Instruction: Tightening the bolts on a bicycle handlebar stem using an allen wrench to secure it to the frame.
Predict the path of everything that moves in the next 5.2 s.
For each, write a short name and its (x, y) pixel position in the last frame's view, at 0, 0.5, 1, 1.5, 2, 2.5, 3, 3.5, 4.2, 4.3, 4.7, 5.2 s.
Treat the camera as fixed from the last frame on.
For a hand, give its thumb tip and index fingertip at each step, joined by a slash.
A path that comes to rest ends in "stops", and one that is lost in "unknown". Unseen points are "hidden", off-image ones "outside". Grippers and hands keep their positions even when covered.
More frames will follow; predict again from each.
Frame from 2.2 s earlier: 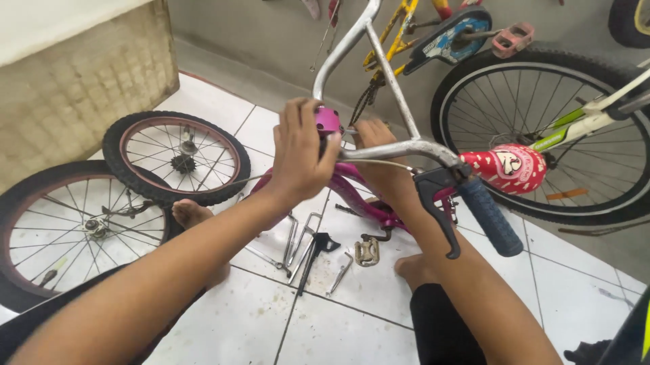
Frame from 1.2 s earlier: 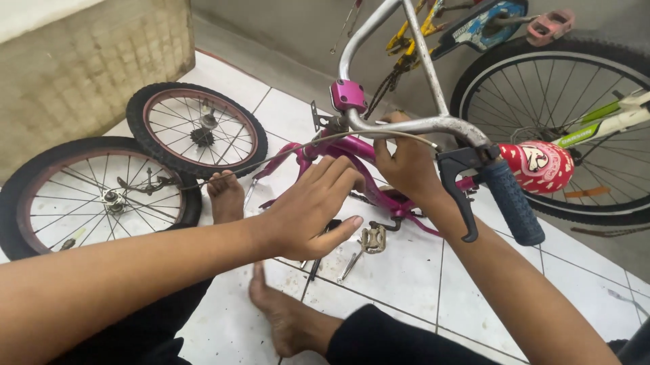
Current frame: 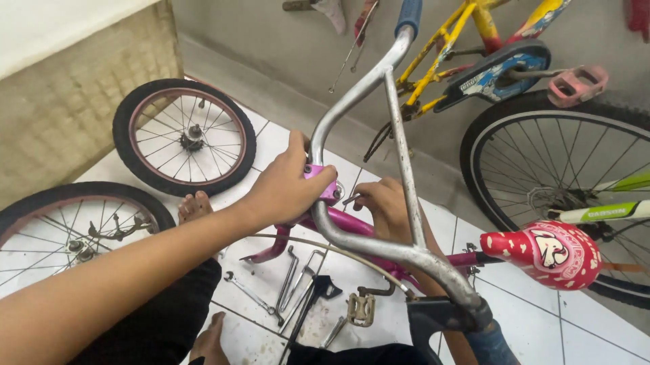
silver allen wrench: (351, 199) (357, 182) (351, 188) (350, 189) (355, 154) (362, 152) (359, 150) (352, 189) (349, 192) (347, 193) (370, 187) (354, 190)
left hand: (332, 173)/(308, 155) (327, 165)/(315, 121) (331, 170)/(314, 131) (331, 168)/(310, 136) (330, 167)/(312, 140) (331, 169)/(314, 140) (335, 170)/(317, 140) (330, 167)/(317, 140) (328, 168)/(318, 130) stops
right hand: (360, 195)/(354, 195) (377, 174)/(360, 175) (370, 179)/(352, 176) (355, 183)/(347, 177) (356, 185)/(344, 178) (352, 183)/(349, 182) (354, 186)/(345, 180) (354, 191)/(359, 183) (355, 188)/(363, 216) (354, 184)/(358, 210) (383, 182)/(385, 208) (359, 187)/(368, 198)

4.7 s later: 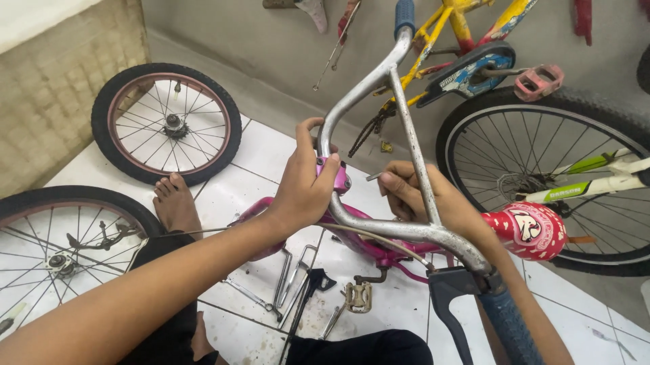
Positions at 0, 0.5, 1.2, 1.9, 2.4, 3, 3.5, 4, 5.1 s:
silver allen wrench: (373, 177) (356, 181) (349, 154) (350, 179) (357, 182) (354, 181) (349, 181) (356, 177) (348, 175)
left hand: (331, 156)/(321, 121) (332, 156)/(322, 122) (332, 156)/(323, 121) (326, 155)/(303, 120) (329, 156)/(321, 127) (333, 158)/(321, 131) (329, 153)/(316, 125) (338, 158)/(323, 129) (327, 118)/(334, 142)
right hand: (386, 173)/(387, 200) (361, 177)/(370, 190) (359, 169)/(354, 175) (353, 175)/(356, 186) (365, 176)/(357, 186) (360, 176)/(363, 183) (353, 171)/(357, 180) (357, 178)/(363, 183) (348, 174)/(362, 191)

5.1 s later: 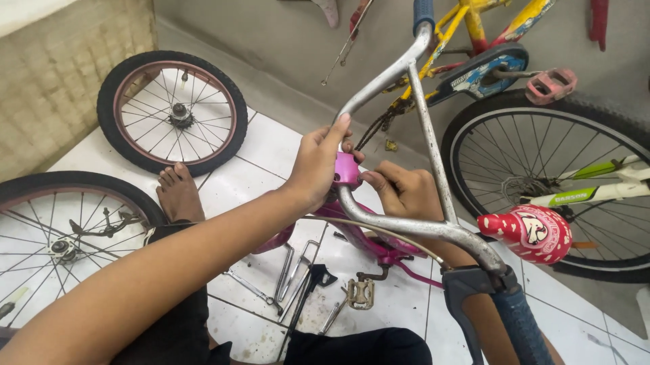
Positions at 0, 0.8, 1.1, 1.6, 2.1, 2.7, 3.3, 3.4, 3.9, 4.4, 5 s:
silver allen wrench: (363, 173) (368, 176) (368, 178) (365, 179) (370, 175) (375, 175) (407, 161) (393, 166) (374, 179) (369, 177) (369, 180)
left hand: (346, 114)/(350, 139) (340, 127)/(355, 133) (343, 129)/(357, 134) (346, 136)/(358, 135) (350, 134)/(357, 138) (365, 136)/(357, 142) (337, 121)/(356, 136) (336, 121)/(356, 135) (332, 123)/(355, 138) (346, 127)/(355, 137) (352, 147)/(351, 141)
right hand: (363, 172)/(376, 190) (377, 172)/(371, 172) (377, 174)/(375, 176) (371, 172)/(364, 172) (365, 181)/(376, 177) (365, 177)/(384, 195) (410, 158)/(408, 173) (400, 172)/(396, 181) (380, 175)/(387, 184) (373, 172)/(379, 181) (367, 181)/(377, 185)

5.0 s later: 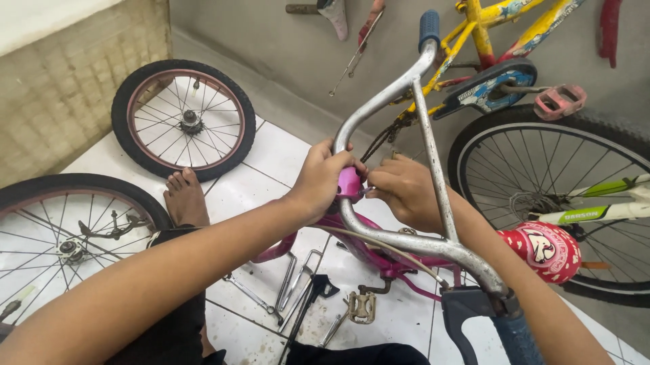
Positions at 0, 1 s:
silver allen wrench: (369, 190) (389, 176)
right hand: (366, 191)/(377, 195) (398, 180)/(389, 185)

